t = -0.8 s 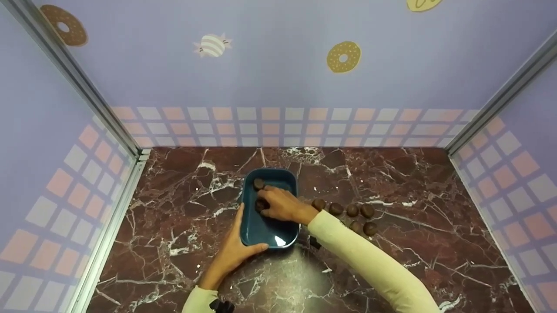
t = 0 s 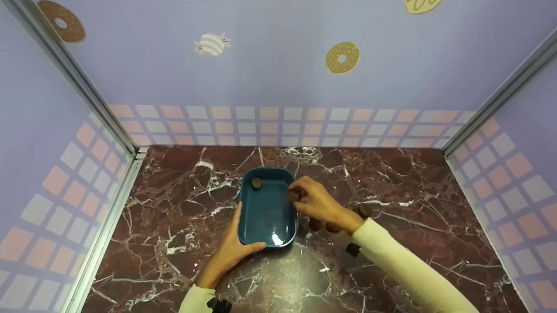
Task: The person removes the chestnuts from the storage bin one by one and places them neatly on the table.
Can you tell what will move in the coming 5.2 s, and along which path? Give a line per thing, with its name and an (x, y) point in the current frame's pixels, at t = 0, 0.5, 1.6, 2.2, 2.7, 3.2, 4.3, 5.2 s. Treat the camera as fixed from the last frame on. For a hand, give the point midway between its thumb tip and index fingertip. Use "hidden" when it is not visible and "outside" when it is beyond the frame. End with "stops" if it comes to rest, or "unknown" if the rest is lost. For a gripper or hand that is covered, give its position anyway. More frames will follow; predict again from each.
brown chestnut: (295, 195) (317, 192) (331, 195) hidden hidden (332, 194) stops
right hand: (290, 193) (313, 190) (328, 190) (317, 182) (295, 181) (276, 183) (253, 185) (246, 191)

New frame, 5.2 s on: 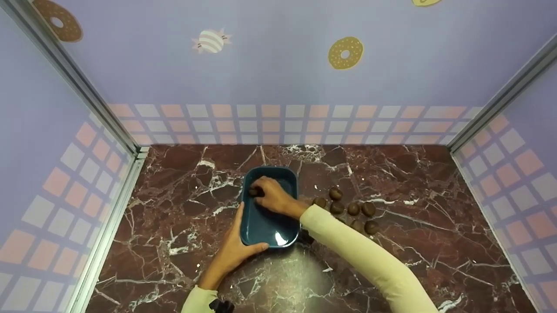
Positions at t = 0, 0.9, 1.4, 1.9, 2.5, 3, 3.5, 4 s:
brown chestnut: (254, 191) (254, 196) (260, 199) (275, 203) (287, 205) (308, 201) (334, 202) (352, 195)
right hand: (248, 190) (249, 194) (254, 196) (268, 201) (281, 203) (302, 198) (328, 198) (346, 193)

